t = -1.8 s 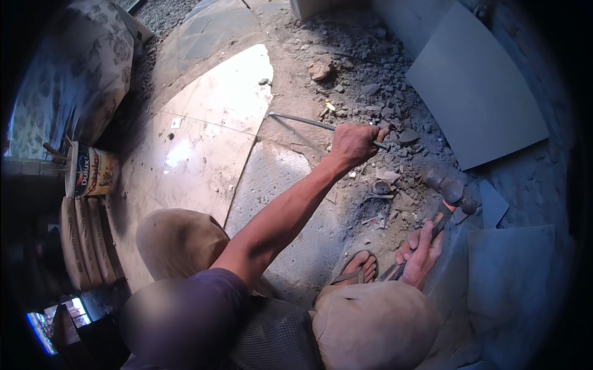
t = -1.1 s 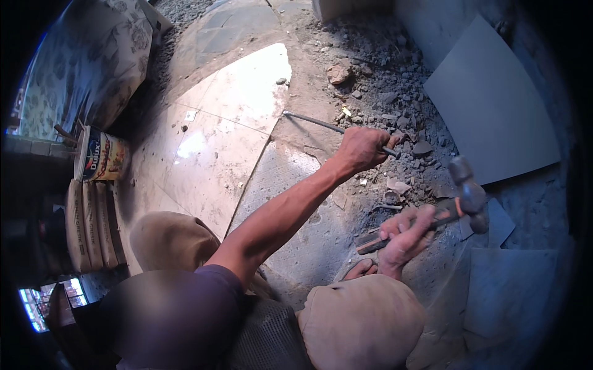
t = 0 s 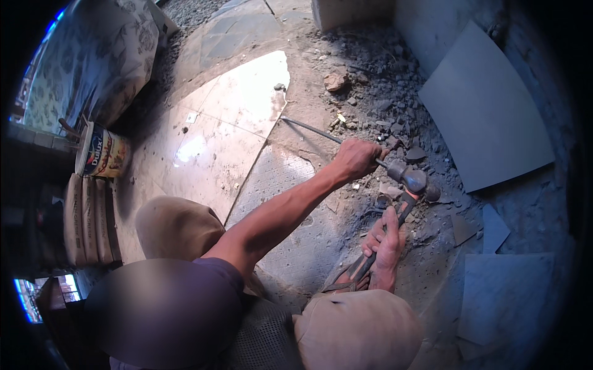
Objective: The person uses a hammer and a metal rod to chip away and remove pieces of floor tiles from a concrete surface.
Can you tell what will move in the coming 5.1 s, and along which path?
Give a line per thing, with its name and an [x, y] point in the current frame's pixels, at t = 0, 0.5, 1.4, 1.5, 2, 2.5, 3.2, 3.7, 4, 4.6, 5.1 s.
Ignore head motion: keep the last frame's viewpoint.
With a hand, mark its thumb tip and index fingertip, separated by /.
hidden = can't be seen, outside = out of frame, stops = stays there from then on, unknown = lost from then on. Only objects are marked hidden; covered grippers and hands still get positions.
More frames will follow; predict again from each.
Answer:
ball-peen hammer: [404, 209] [404, 210] [392, 208] [377, 211] [405, 228] [357, 234] [350, 239] [354, 241] [351, 239] [406, 215] [415, 197]
metal rod chisel: [335, 139] [337, 139] [332, 139] [323, 141] [318, 102] [228, 146] [239, 138] [331, 131] [321, 119] [313, 121] [315, 119]
long narrow tile shard: hidden [273, 109] [273, 109] [270, 110] [271, 106] [271, 106] [271, 100] [371, 132] stops
left hand: [388, 152]/[372, 158] [389, 152]/[375, 157] [384, 157]/[374, 160] [366, 156]/[355, 160] [370, 87]/[347, 103] [275, 131]/[257, 127] [266, 115]/[260, 116] [408, 125]/[380, 128] [383, 137]/[358, 141] [368, 127]/[355, 129] [368, 122]/[353, 126]
right hand: [396, 209]/[387, 233] [390, 209]/[388, 234] [384, 206]/[380, 226] [365, 211]/[365, 228] [391, 224]/[387, 244] [342, 234]/[346, 243] [334, 239]/[339, 249] [338, 240]/[342, 248] [339, 236]/[341, 248] [386, 204]/[380, 221] [393, 180]/[387, 202]

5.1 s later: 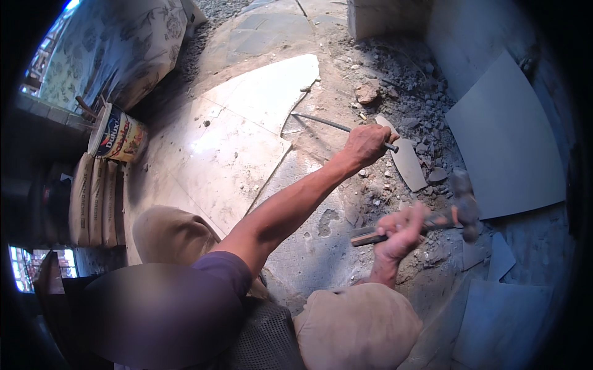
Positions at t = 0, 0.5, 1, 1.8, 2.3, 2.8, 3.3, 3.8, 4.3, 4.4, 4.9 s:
ball-peen hammer: [437, 221] [419, 206] [403, 203] [448, 233] [431, 224] [395, 208] [389, 215] [393, 224] [399, 230] [380, 220] [401, 224]
metal rod chisel: [346, 129] [348, 130] [344, 134] [346, 134] [348, 137] [342, 138] [338, 143] [338, 145] [338, 143] [335, 145] [302, 58]
left hand: [398, 139]/[382, 141] [399, 143]/[386, 142] [393, 147]/[381, 148] [384, 152]/[381, 152] [384, 160]/[380, 158] [378, 161]/[375, 159] [372, 166]/[369, 165] [370, 168]/[367, 166] [369, 168]/[367, 166] [369, 169]/[366, 167] [327, 47]/[312, 68]
right hand: [419, 201]/[410, 222] [402, 197]/[400, 216] [390, 197]/[389, 215] [436, 209]/[426, 224] [420, 206]/[409, 226] [390, 204]/[385, 220] [379, 208]/[377, 222] [382, 214]/[380, 229] [384, 217]/[378, 229] [372, 212]/[368, 225] [387, 219]/[383, 235]

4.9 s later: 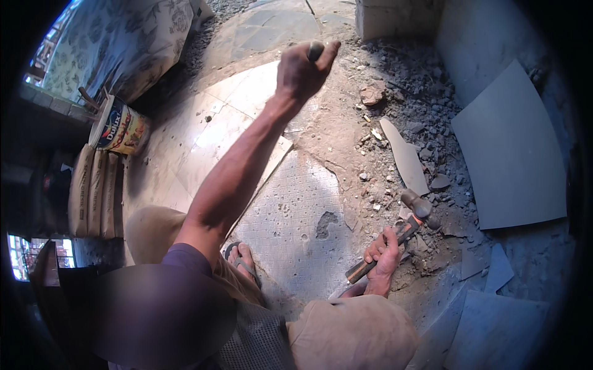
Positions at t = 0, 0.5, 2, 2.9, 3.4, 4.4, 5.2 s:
ball-peen hammer: [404, 233] [355, 239] [356, 244] [394, 233] [380, 221] [358, 245] [359, 244]
metal rod chisel: [310, 57] [244, 132] [340, 117] [350, 145] [340, 134] [259, 114] [278, 49]
large broken cream tile: [255, 91] [255, 91] [255, 91] [255, 91] [276, 86] [270, 88] [240, 77]
left hand: [337, 47]/[320, 68] [293, 124]/[282, 114] [405, 129]/[379, 135] [394, 175]/[382, 171] [383, 158]/[366, 155] [301, 114]/[288, 108] [267, 65]/[265, 61]
right hand: [390, 227]/[385, 243] [344, 240]/[348, 249] [342, 244]/[343, 253] [382, 227]/[377, 239] [365, 216]/[363, 231] [344, 241]/[344, 254] [345, 241]/[346, 252]

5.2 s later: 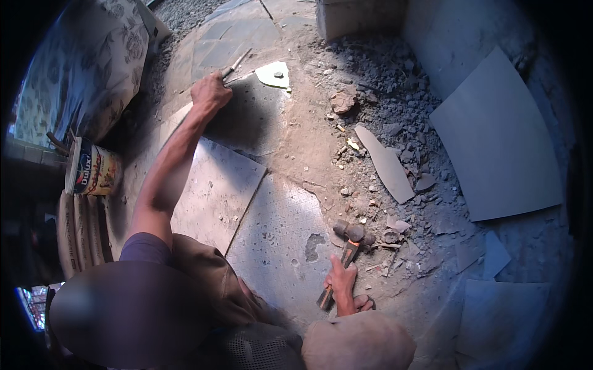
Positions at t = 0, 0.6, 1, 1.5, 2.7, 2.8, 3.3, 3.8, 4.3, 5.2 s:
ball-peen hammer: [347, 256] [348, 246] [337, 246] [336, 250] outside [141, 6] [107, 122] [94, 168] [102, 157] [104, 139]
metal rod chisel: [232, 68] [119, 91] [345, 12] [483, 100] [201, 82] [189, 75] [117, 151] [107, 186] [114, 174] [114, 143]
large broken cream tile: [196, 104] [224, 72] [422, 127] [489, 201] [464, 152] stops
small triangular tile fragment: [274, 75] [274, 75] [274, 75] [274, 75] [274, 75] [274, 75] [274, 75] [273, 70] [300, 59] [402, 92]
left hand: [222, 87]/[220, 83] [195, 64]/[187, 61] [430, 97]/[419, 77] [492, 167]/[495, 158] outside outside [90, 92]/[97, 97] [93, 138]/[94, 145] [104, 127]/[105, 132] [109, 88]/[115, 83]
right hand: [333, 256]/[336, 267] [331, 248]/[336, 256] [326, 246]/[329, 257] [325, 251]/[324, 263] [160, 8]/outside [80, 40]/outside [270, 78]/[286, 65] [268, 85]/[287, 64] [298, 70]/[314, 45] [295, 88]/[288, 75]

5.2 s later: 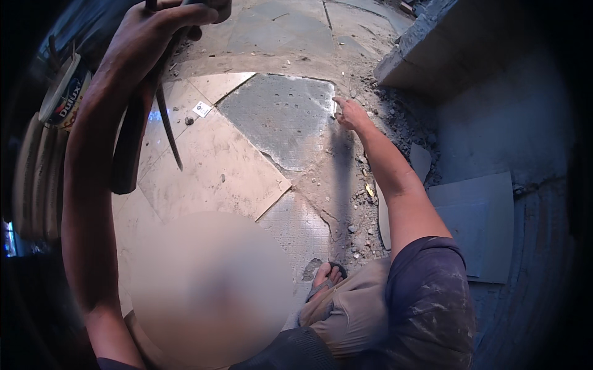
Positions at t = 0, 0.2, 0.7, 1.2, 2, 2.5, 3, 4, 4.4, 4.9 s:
ball-peen hammer: [148, 83] [138, 86] [219, 92] [405, 135] [395, 274] [432, 277] [428, 282] [387, 271] [396, 277] [393, 279]
metal rod chisel: [161, 97] [136, 116] [206, 105] [365, 100] [362, 222] [356, 222] [349, 221] [338, 221] stops
left hand: [204, 17]/[205, 14] [171, 50]/[168, 48] [250, 32]/[240, 40] [393, 103]/[378, 104] [424, 239]/[410, 232] [406, 238]/[394, 234] [396, 238]/[385, 236] [381, 241]/[369, 240] [379, 239]/[366, 238] [373, 237]/[362, 236]
right hand: [336, 115]/[335, 99] [333, 116]/[331, 103] [309, 75]/[301, 91] [391, 128]/[397, 137] [393, 282]/[387, 287] [428, 279]/[419, 283] [422, 278]/[411, 288] [387, 271]/[384, 283] [387, 278]/[384, 284] [387, 281]/[384, 291]

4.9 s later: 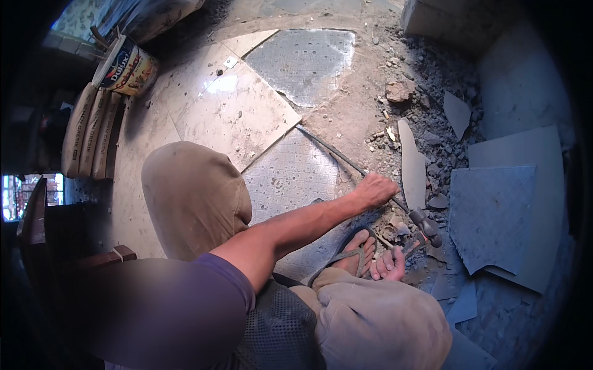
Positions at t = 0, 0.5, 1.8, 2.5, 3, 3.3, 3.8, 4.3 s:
ball-peen hammer: [410, 247] [413, 258] [421, 257] [433, 258] [404, 234] [365, 205] [350, 191] hidden
metal rod chisel: [358, 168] [357, 169] [357, 167] [354, 165] [408, 31] [269, 28] [108, 103] [80, 139]
left hand: [395, 192]/[384, 190] [397, 194]/[384, 192] [391, 190]/[384, 191] [383, 193]/[382, 191] [423, 46]/[405, 56] unknown
right hand: [400, 246]/[394, 259] [403, 254]/[397, 267] [404, 254]/[398, 267] [421, 256]/[416, 265] [391, 243]/[395, 247] [366, 218]/[376, 213] [294, 122]/[311, 110] [291, 113]/[314, 115]

